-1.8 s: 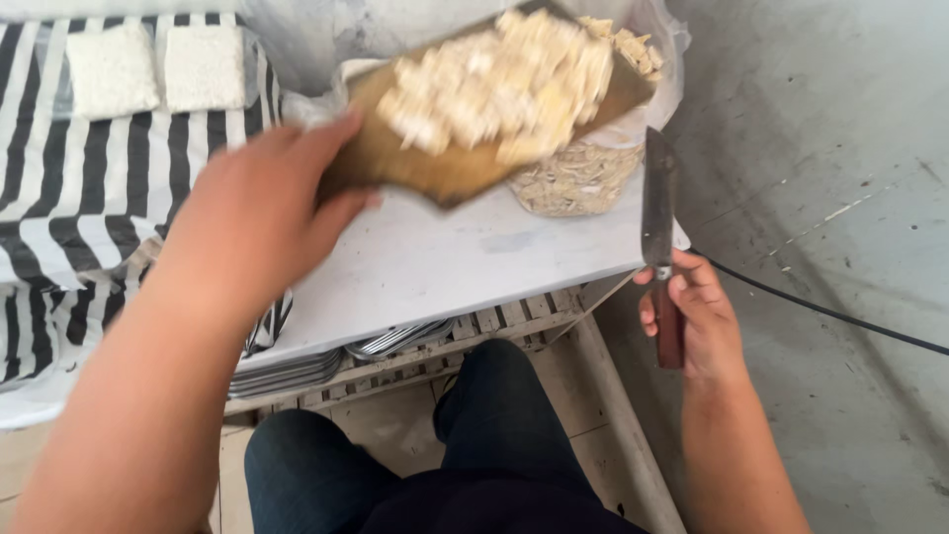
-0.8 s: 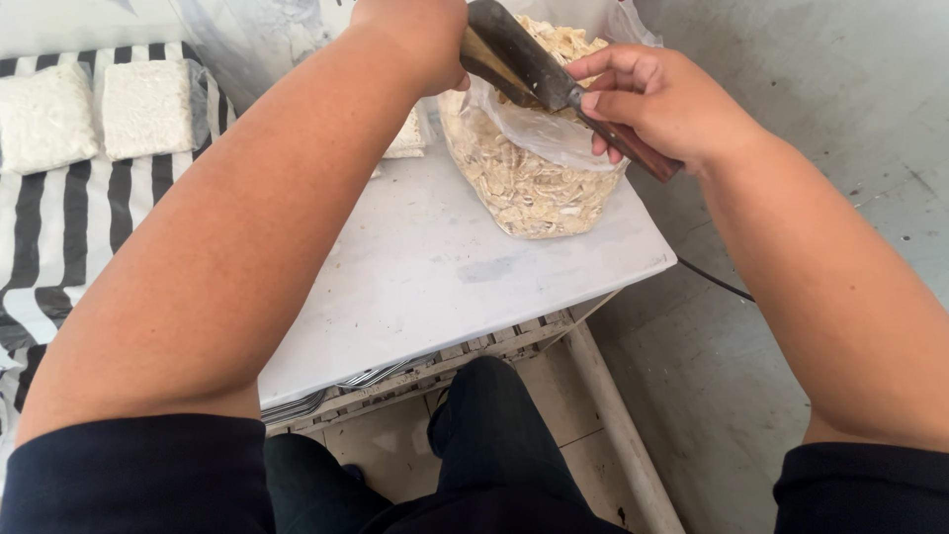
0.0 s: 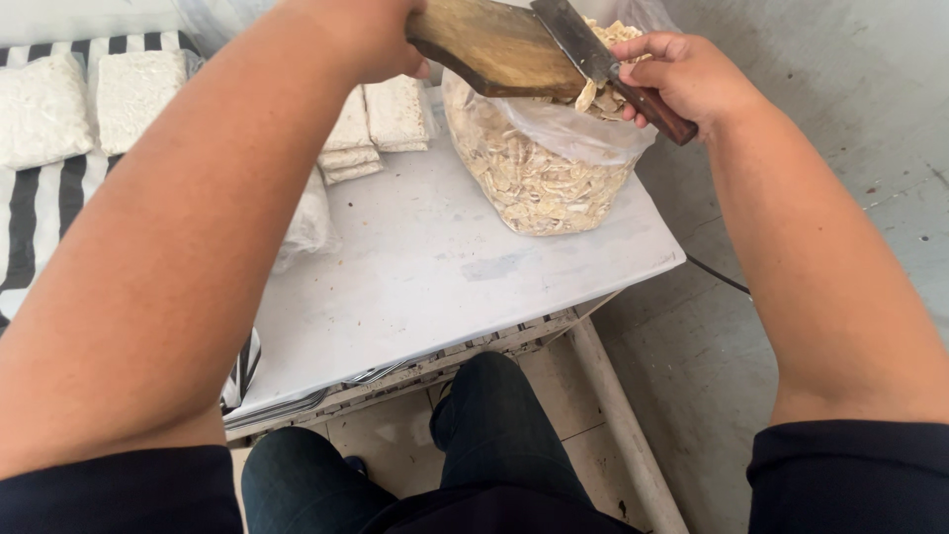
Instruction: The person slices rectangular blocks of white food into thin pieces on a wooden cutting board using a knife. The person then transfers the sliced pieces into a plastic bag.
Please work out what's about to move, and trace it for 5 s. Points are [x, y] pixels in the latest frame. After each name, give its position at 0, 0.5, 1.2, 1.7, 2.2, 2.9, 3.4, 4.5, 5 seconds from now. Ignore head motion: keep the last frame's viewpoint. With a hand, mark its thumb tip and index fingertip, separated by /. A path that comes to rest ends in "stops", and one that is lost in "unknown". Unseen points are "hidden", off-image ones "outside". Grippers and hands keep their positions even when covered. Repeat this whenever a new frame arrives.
wooden cutting board: [497, 49] [488, 57] [374, 153] [397, 288] [408, 270] [448, 262] stops
knife with wooden handle: [608, 67] [599, 78] [587, 85] [589, 96] [491, 199] [461, 244] stops
left hand: [423, 73]/[413, 37] [401, 64]/[368, 31] [249, 248]/[224, 168] [328, 357]/[312, 299] [328, 329]/[327, 282] [544, 64]/[544, 36] [519, 34]/[515, 25] [558, 29]/[550, 21] [603, 61]/[604, 26]
right hand: [625, 72]/[610, 57] [615, 78]/[606, 59] [595, 103]/[591, 74] [596, 107]/[593, 79] [529, 232]/[508, 197] [482, 277]/[475, 241] [490, 276]/[484, 246] stops

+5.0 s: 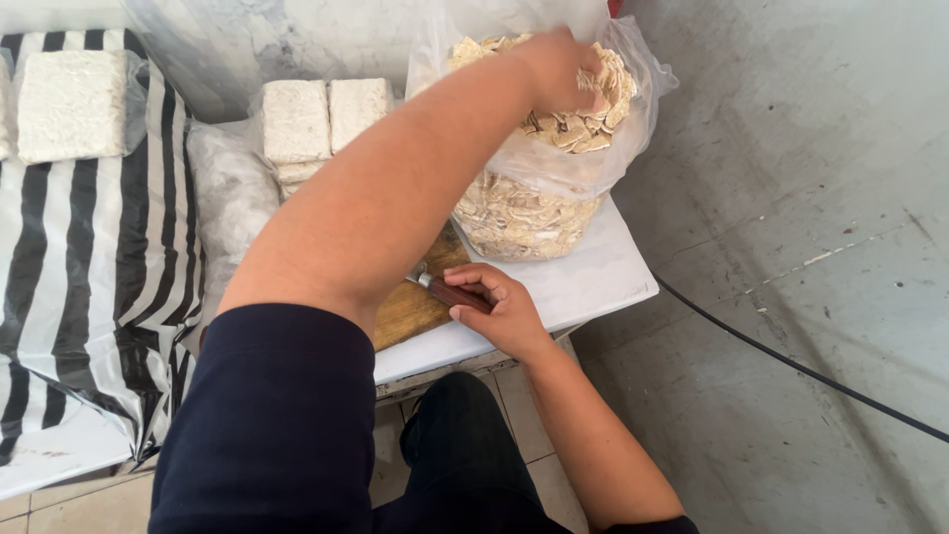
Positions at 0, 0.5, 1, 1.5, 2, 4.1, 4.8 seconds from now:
knife with wooden handle: [427, 280] [425, 279] [427, 281] [423, 279] [429, 275] [413, 268] [428, 246]
white food block: [73, 105] [73, 105] [73, 105] [73, 105] [73, 105] hidden [308, 192]
left hand: [584, 102]/[589, 65] [536, 88]/[546, 83] [566, 104]/[581, 97] [544, 132]/[545, 100] [531, 174]/[547, 137] unknown
right hand: [455, 313]/[450, 283] [453, 313]/[448, 283] [454, 312]/[449, 283] [453, 313]/[448, 283] [458, 309]/[455, 278] [447, 311]/[447, 273] [455, 284]/[449, 255]

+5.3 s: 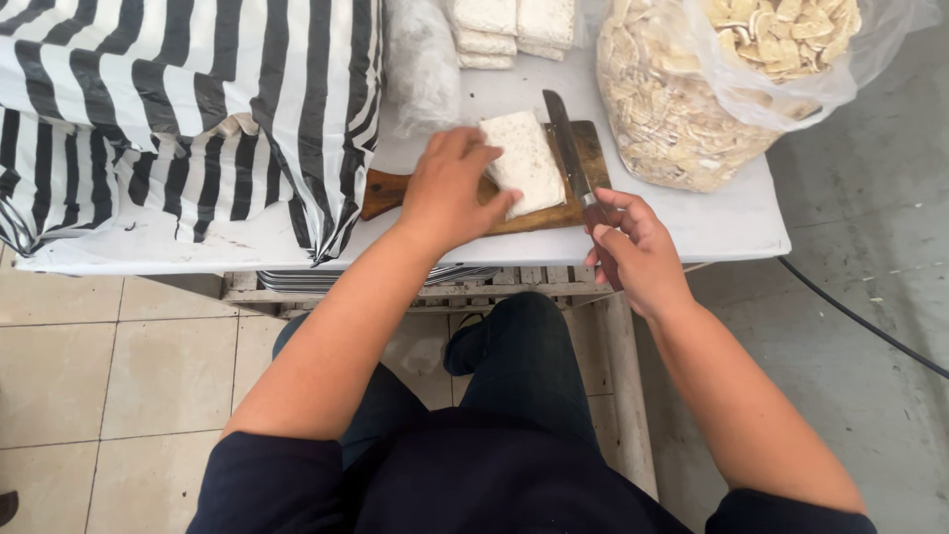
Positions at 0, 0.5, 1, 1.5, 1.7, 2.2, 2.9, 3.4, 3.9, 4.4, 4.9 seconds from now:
knife with wooden handle: [580, 181] [546, 199] [548, 199] [549, 200] [547, 200] [543, 190] [519, 142] [527, 158] [539, 188] [548, 209] [548, 219]
white food block: [522, 163] [513, 160] [519, 158] [522, 157] [521, 156] [518, 148] [506, 151] [510, 152] [516, 157] [518, 159] [522, 164]
left hand: [511, 197]/[494, 154] [523, 215]/[511, 152] [514, 216]/[490, 153] [526, 200]/[522, 152] [524, 204]/[519, 156] stops
right hand: [598, 229]/[596, 193] [567, 257]/[560, 210] [566, 257]/[559, 210] [566, 257]/[557, 211] [568, 256]/[557, 211] [564, 248]/[552, 202] [546, 188]/[532, 151] [551, 207]/[539, 168] [562, 238]/[549, 196] [573, 263]/[557, 220] [570, 266]/[556, 223]

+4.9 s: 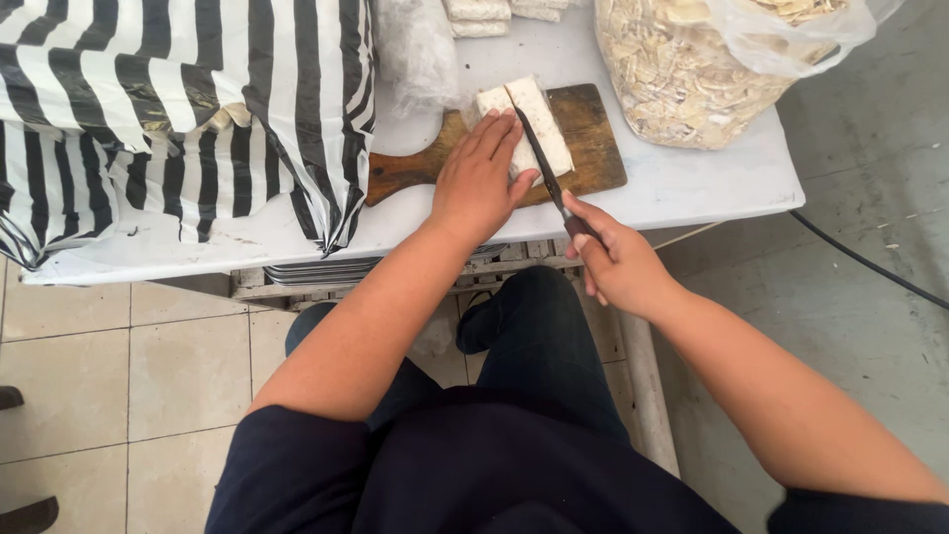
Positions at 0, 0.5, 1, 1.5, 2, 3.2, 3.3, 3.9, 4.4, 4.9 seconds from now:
knife with wooden handle: [555, 190] [569, 212] [600, 118] [585, 80] [595, 85] [601, 55] [604, 53] [632, 61] [657, 69] [639, 44]
white food block: [525, 132] [525, 132] [522, 130] [525, 129] [528, 129] [529, 138] [529, 137] [574, 151] [605, 162] [572, 119]
white food half-block strip: hidden hidden hidden hidden hidden hidden hidden [495, 107] [508, 107] [497, 127]
clear plastic wrapper: hidden hidden hidden hidden hidden hidden hidden [542, 127] [553, 149] [565, 172]
left hand: [531, 174]/[516, 122] [530, 173]/[515, 119] [531, 165]/[493, 99] [520, 152]/[496, 88] [516, 132]/[505, 88] [537, 104]/[538, 105] [532, 103]/[536, 103] [495, 65]/[507, 66] [530, 87]/[499, 64] [581, 151]/[549, 89]
right hand: [579, 238]/[563, 194] [602, 267]/[582, 223] [589, 189]/[601, 167] [564, 136]/[575, 115] [567, 136]/[579, 119] [555, 111]/[579, 82] [556, 108]/[582, 80] [584, 121]/[610, 96] [611, 137]/[636, 97] [582, 104]/[610, 74]

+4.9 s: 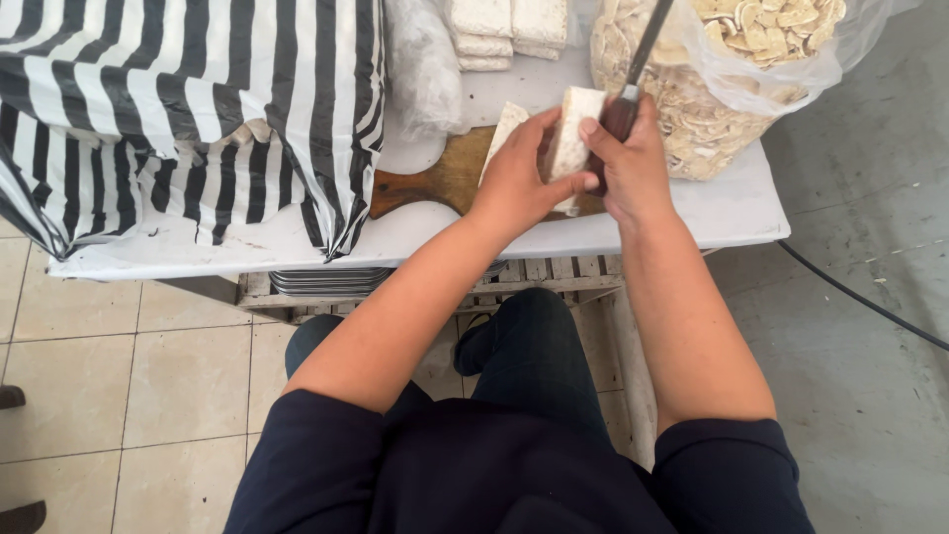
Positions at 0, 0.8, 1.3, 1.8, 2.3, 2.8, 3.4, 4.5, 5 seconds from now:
knife with wooden handle: [636, 74] [630, 83] [624, 90] [641, 71] [676, 73] [624, 91] [638, 136] [618, 158] [597, 199]
white food block: [574, 141] [539, 136] [512, 115] [558, 135] [564, 127] [548, 171] [548, 174] [554, 165] [542, 178]
white food half-block strip: [504, 136] [504, 136] [504, 136] [504, 136] [504, 136] [504, 136] [516, 132] [541, 140] [540, 150]
clear plastic wrapper: [566, 190] [555, 183] [540, 179] [551, 198] [443, 173] [437, 82] [419, 129] stops
left hand: [582, 170]/[552, 113] [552, 159]/[531, 125] [528, 136]/[490, 95] [542, 178]/[543, 167] [437, 156]/[443, 145] [435, 98]/[440, 92] [528, 155]/[517, 142] [543, 204]/[532, 121] [525, 209]/[535, 141]
right hand: [583, 127]/[609, 100] [576, 127]/[607, 101] [575, 147]/[594, 126] [587, 122]/[609, 118] [618, 107]/[641, 107] [582, 134]/[598, 126] [593, 181]/[610, 178] [618, 198]/[626, 176] [613, 234]/[609, 211]

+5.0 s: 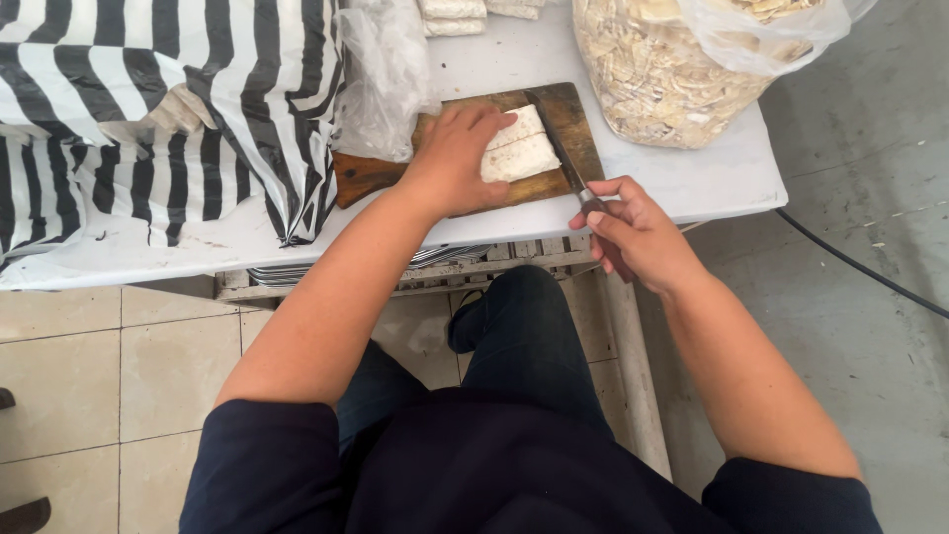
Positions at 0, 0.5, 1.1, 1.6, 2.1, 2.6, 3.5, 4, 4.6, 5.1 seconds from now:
knife with wooden handle: [575, 178] [569, 181] [569, 180] [573, 184] [568, 180] [571, 168] [556, 166] [574, 176] [571, 184] [556, 157]
white food block: [517, 157] [521, 156] [508, 157] [506, 153] [501, 153] [501, 148] [497, 152] stops
white food half-block strip: [512, 128] [513, 126] [482, 133] [484, 127] [481, 128] [483, 125] [480, 126] stops
left hand: [501, 191]/[509, 118] [517, 181]/[518, 124] [537, 163]/[535, 127] stops
right hand: [592, 214]/[589, 190] [583, 222]/[581, 198] [584, 223]/[582, 191] [593, 232]/[591, 204] [585, 224]/[581, 202] [585, 207]/[582, 182] [574, 205]/[571, 183] [593, 219]/[588, 195] [594, 231]/[588, 207] [575, 196]/[570, 175]

